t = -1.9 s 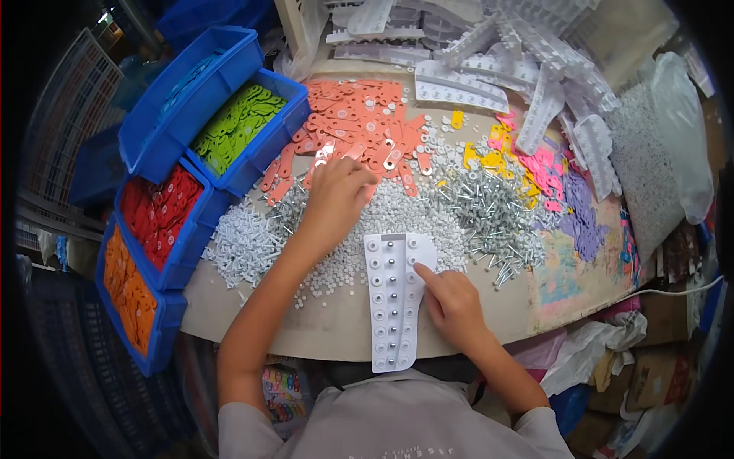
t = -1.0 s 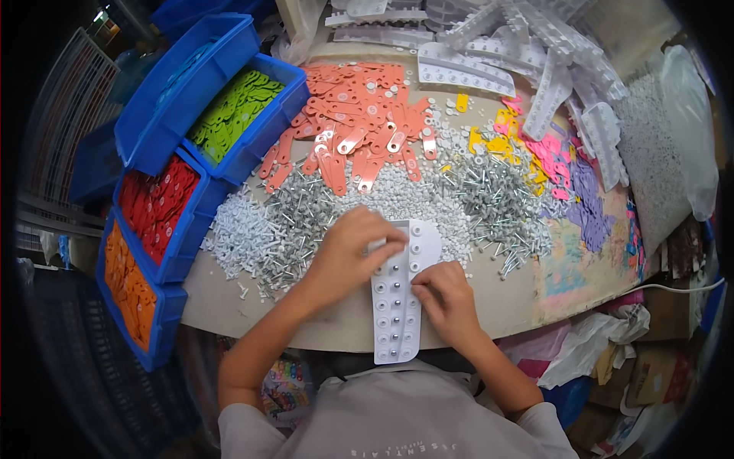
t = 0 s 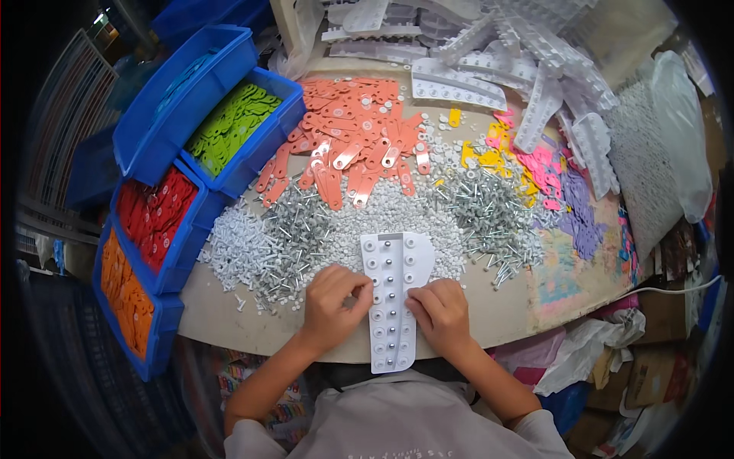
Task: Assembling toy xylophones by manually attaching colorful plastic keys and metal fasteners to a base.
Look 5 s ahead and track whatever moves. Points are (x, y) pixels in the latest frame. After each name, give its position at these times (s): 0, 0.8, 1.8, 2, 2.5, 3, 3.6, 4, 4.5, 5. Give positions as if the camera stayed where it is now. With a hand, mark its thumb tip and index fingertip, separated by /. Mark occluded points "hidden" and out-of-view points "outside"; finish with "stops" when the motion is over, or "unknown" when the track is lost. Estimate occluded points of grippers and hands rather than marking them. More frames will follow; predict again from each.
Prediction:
left hand: (365, 287)/(368, 284) (415, 152)/(413, 145) (379, 323)/(384, 315) (383, 322)/(384, 315) (380, 320)/(380, 314) (370, 314)/(370, 309) (366, 102)/(366, 97) (364, 123)/(360, 121) (363, 326)/(364, 320) (384, 334)/(381, 328)
right hand: (409, 301)/(415, 295) (427, 149)/(425, 144) (416, 318)/(416, 312) (415, 318)/(416, 311) (416, 320)/(413, 311) (420, 317)/(416, 310) (440, 196)/(435, 185) (386, 111)/(380, 109) (418, 243)/(415, 232) (414, 330)/(412, 326)

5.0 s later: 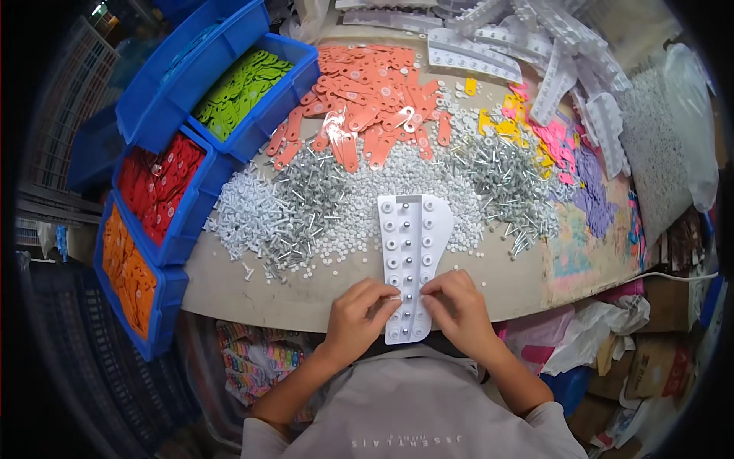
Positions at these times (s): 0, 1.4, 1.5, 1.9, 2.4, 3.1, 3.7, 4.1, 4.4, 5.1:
left hand: (399, 303)/(396, 297) (401, 75)/(401, 70) (397, 76)/(397, 71) (417, 168)/(422, 157) (397, 319)/(400, 311) (397, 320)/(396, 313) (397, 75)/(398, 72) (404, 79)/(406, 76) (402, 67)/(399, 67) (381, 152)/(382, 143)
right hand: (430, 299)/(428, 294) (454, 91)/(455, 86) (444, 88)/(446, 84) (461, 80)/(461, 76) (434, 312)/(431, 305) (427, 319)/(421, 308) (461, 202)/(462, 193) (444, 108)/(445, 101) (443, 107)/(446, 102) (458, 254)/(460, 247)

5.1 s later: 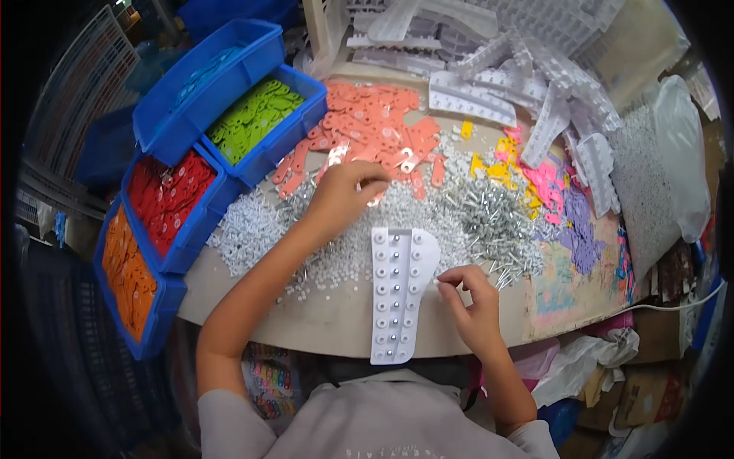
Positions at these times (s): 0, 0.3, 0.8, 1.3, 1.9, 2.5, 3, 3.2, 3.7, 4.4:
red xylophone key: hidden hidden hidden hidden hidden hidden (268, 236) (396, 258) (429, 272) (399, 251)
orange xylophone key: hidden hidden hidden hidden hidden hidden (134, 304) (157, 283) (347, 271) (402, 229)
left hand: (379, 189)/(379, 180) (380, 346)/(380, 340) (386, 353)/(385, 346) (394, 350)/(390, 346) (330, 327)/(324, 319) (157, 306)/(152, 304) (131, 303)/(130, 301) (157, 298)/(160, 282) (332, 275)/(337, 256) (390, 228)/(379, 225)
right hand: (444, 287)/(446, 281) (418, 347)/(419, 341) (410, 352)/(413, 347) (422, 344)/(423, 343) (188, 210)/(185, 204) (194, 206)/(191, 198) (280, 239)/(281, 233) (404, 258)/(406, 258) (444, 275)/(448, 271) (406, 249)/(426, 219)

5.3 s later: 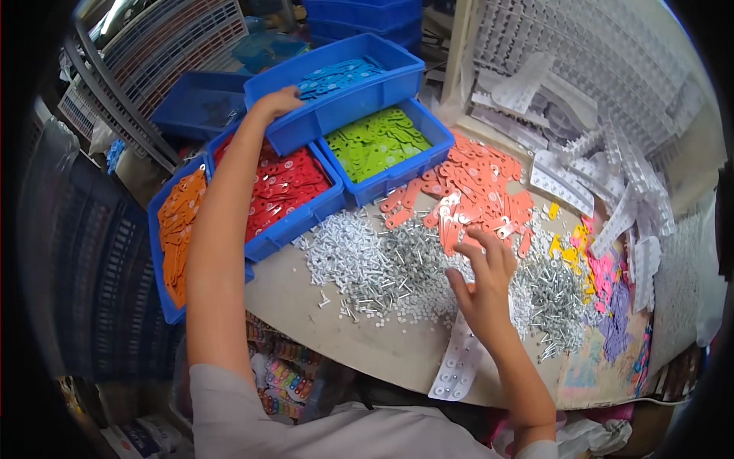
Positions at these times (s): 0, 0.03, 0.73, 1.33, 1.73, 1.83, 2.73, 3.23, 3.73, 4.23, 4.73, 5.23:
white xylophone base: (462, 350) (462, 350) (462, 350) (462, 350) (462, 350) (462, 350) (469, 339) stops
blue xylophone key: hidden hidden (313, 87) (296, 67) (454, 266) (468, 307) (480, 319) stops
green xylophone key: hidden hidden hidden (492, 264) (502, 335) (502, 342) (472, 334) stops
salmon xylophone key: hidden hidden hidden hidden hidden hidden hidden hidden (399, 199) (403, 193) (455, 293) (465, 345)
yellow xylophone key: hidden hidden hidden hidden hidden hidden hidden hidden hidden hidden (562, 236) (500, 364)
left hand: (304, 100)/(300, 89) (306, 106)/(303, 96) (317, 90)/(313, 96) (287, 60)/(291, 64) (423, 252)/(425, 246) (442, 292)/(440, 289) (463, 311)/(456, 310) (463, 301)/(454, 290) (390, 217)/(383, 212) (397, 204)/(386, 204) (448, 298)/(449, 302) (455, 343)/(452, 340)
right hand: (455, 272)/(464, 247) (446, 261)/(454, 237) (369, 166)/(382, 147) (492, 272)/(502, 267) (497, 350)/(502, 345) (501, 350)/(503, 346) (470, 334)/(501, 310) (471, 337)/(500, 313) (512, 318)/(521, 307) (549, 239)/(556, 241) (564, 243)/(568, 246) (512, 365)/(508, 360)

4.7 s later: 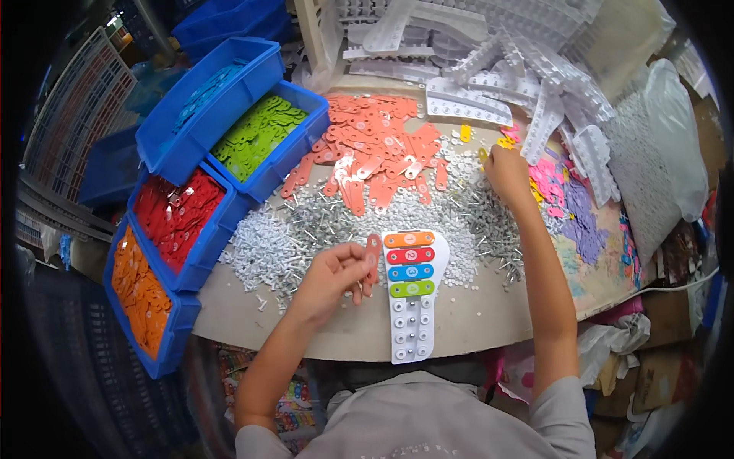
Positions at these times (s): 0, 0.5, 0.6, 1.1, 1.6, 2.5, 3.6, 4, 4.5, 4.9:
salmon xylophone key: (373, 255) (410, 303) stops
yellow xylophone key: (484, 157) (456, 309) (447, 328) (452, 324) (414, 341) (412, 322) stops
pink xylophone key: hidden hidden hidden hidden hidden hidden (542, 187) (519, 242) (408, 340) (416, 335)
left hand: (367, 262)/(372, 266) (399, 304)/(396, 301) (406, 305)/(401, 303) (411, 301)/(403, 300) (419, 354)/(410, 352) (392, 322)/(378, 298) (358, 310)/(360, 312) (369, 328)/(366, 320) (398, 336)/(379, 307) (389, 335)/(373, 307)
right hand: (489, 163)/(496, 164) (472, 306)/(466, 303) (462, 321)/(455, 320) (462, 325)/(465, 312) (419, 360)/(411, 328) (425, 319)/(434, 315) (541, 184)/(548, 184) (519, 240)/(521, 234) (417, 338)/(424, 334) (429, 330)/(443, 322)

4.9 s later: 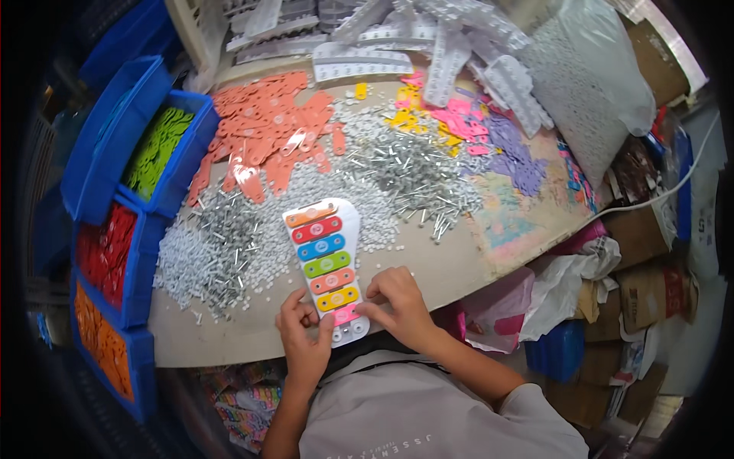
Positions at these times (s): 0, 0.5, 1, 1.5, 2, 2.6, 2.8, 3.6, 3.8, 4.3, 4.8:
purple xylophone key: hidden (530, 184) (525, 194) (351, 336) (351, 331) (345, 333) stops
small white fastener pin: hidden hidden hidden hidden hidden hidden hidden (272, 291) (277, 270) (298, 214) (308, 215)
small white fastener pin: hidden hidden hidden hidden hidden hidden hidden (457, 222) (469, 218) (348, 205) (342, 202)
left hand: (328, 318)/(302, 292) (306, 313)/(295, 300) (298, 317)/(293, 306) (330, 328)/(311, 305) (344, 330)/(320, 303) (202, 321)/(199, 321) (200, 323)/(197, 324) (266, 292)/(267, 288) (269, 269)/(273, 268) (294, 217)/(300, 216) (309, 215)/(299, 220)
right hand: (366, 303)/(377, 292) (527, 185)/(536, 179) (532, 190)/(528, 191) (366, 333)/(370, 326) (370, 319)/(388, 315) (390, 288)/(399, 295) (407, 272)/(411, 272) (461, 225)/(461, 221) (466, 221)/(466, 225) (349, 202)/(354, 207) (337, 201)/(356, 204)

